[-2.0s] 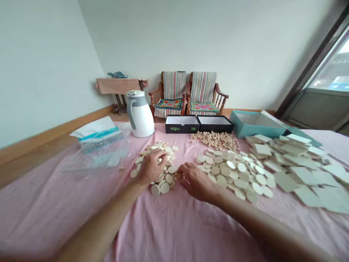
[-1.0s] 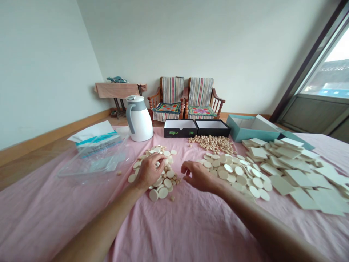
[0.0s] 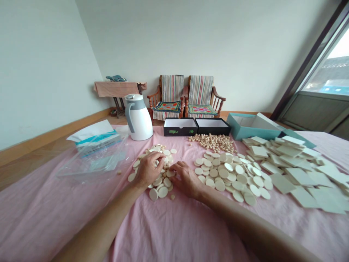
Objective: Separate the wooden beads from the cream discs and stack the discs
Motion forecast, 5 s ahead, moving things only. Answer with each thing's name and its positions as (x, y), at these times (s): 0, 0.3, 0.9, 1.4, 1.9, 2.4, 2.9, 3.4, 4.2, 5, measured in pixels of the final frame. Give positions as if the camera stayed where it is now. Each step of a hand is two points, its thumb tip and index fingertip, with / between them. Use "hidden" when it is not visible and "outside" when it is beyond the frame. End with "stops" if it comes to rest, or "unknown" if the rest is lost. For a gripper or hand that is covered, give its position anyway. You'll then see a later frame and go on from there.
cream disc: (170, 173) (191, 166) hidden hidden hidden hidden hidden hidden hidden hidden
cream disc: (167, 182) (167, 182) (168, 182) (207, 167) hidden hidden hidden hidden hidden hidden
left hand: (163, 159)/(166, 159) (163, 159)/(166, 158) (162, 158)/(166, 158) (163, 159)/(166, 159) (163, 159)/(166, 159) (162, 159)/(166, 159) (162, 159)/(166, 159) (163, 159)/(166, 159) (162, 159)/(166, 159) (158, 155)/(161, 153)
right hand: (173, 178)/(169, 173) (193, 170)/(190, 166) (171, 190)/(164, 183) (206, 169)/(204, 166) (183, 179)/(179, 180) (194, 154)/(189, 153) (189, 165)/(184, 163) (180, 173)/(172, 174) (193, 158)/(188, 154) (193, 160)/(187, 156)

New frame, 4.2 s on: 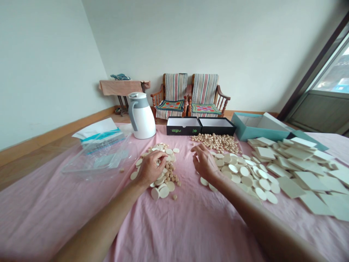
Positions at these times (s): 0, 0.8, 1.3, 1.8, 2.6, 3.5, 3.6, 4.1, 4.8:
left hand: (164, 158)/(168, 158) (161, 154)/(163, 152) (173, 159)/(172, 149) (163, 143)/(164, 144) (171, 138)/(172, 144) (156, 141)/(158, 142) (157, 140)/(158, 142) (204, 167)/(200, 157) (181, 170)/(183, 162)
right hand: (196, 157)/(190, 153) (196, 160)/(190, 155) (188, 166)/(185, 163) (192, 173)/(187, 171) (196, 173)/(190, 173) (197, 174)/(192, 176) (196, 174)/(192, 176) (197, 170)/(194, 165) (219, 141)/(215, 139)

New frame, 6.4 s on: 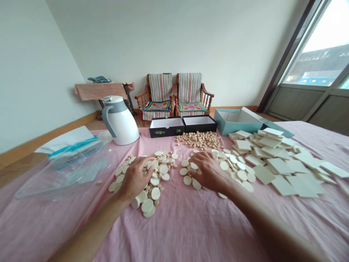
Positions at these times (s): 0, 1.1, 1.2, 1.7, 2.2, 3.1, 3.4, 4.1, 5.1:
cream disc: (174, 156) (174, 156) (174, 156) (175, 156) (180, 161) hidden hidden hidden hidden
left hand: (152, 166)/(155, 159) (153, 166)/(156, 166) (153, 167)/(156, 166) (147, 164)/(152, 162) (148, 165)/(152, 163) (147, 165)/(152, 163) (147, 165)/(151, 163) (152, 164)/(156, 159) (180, 152)/(184, 151)
right hand: (190, 171)/(191, 165) (182, 174)/(179, 166) (181, 174)/(177, 165) (184, 162)/(178, 163) (191, 156)/(185, 157) (200, 155)/(195, 152) (172, 162)/(170, 159) (206, 158)/(202, 155) (216, 155)/(212, 154)

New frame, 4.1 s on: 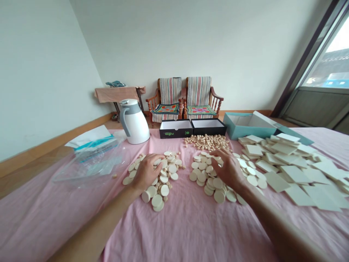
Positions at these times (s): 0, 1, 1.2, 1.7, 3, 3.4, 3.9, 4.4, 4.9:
left hand: (161, 162)/(166, 158) (188, 153)/(192, 151) (177, 162)/(182, 162) (186, 154)/(191, 149) (175, 153)/(175, 154) (176, 149)/(176, 149) (165, 153)/(167, 150) (167, 150)/(171, 148) (164, 155)/(165, 153)
right hand: (214, 160)/(210, 156) (225, 157)/(220, 156) stops

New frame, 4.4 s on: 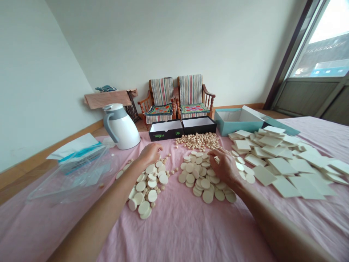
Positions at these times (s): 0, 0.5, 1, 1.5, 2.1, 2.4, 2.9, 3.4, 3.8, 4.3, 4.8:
cream disc: hidden hidden hidden (159, 156) (179, 165) stops
left hand: (157, 153)/(161, 151) (154, 159)/(155, 157) (175, 151)/(176, 148) (157, 159)/(159, 156) (176, 166)/(177, 164) (175, 170)/(176, 171) (177, 151)/(177, 151) (174, 158)/(176, 158) (168, 155)/(170, 154) (167, 153)/(167, 153) (169, 145)/(169, 144)

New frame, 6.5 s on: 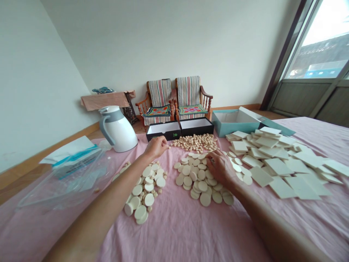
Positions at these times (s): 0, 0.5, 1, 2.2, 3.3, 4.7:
left hand: (166, 146)/(167, 146) (156, 162)/(159, 162) (165, 144)/(166, 142) (155, 164)/(160, 164) (164, 174)/(167, 174) (174, 151)/(177, 151)

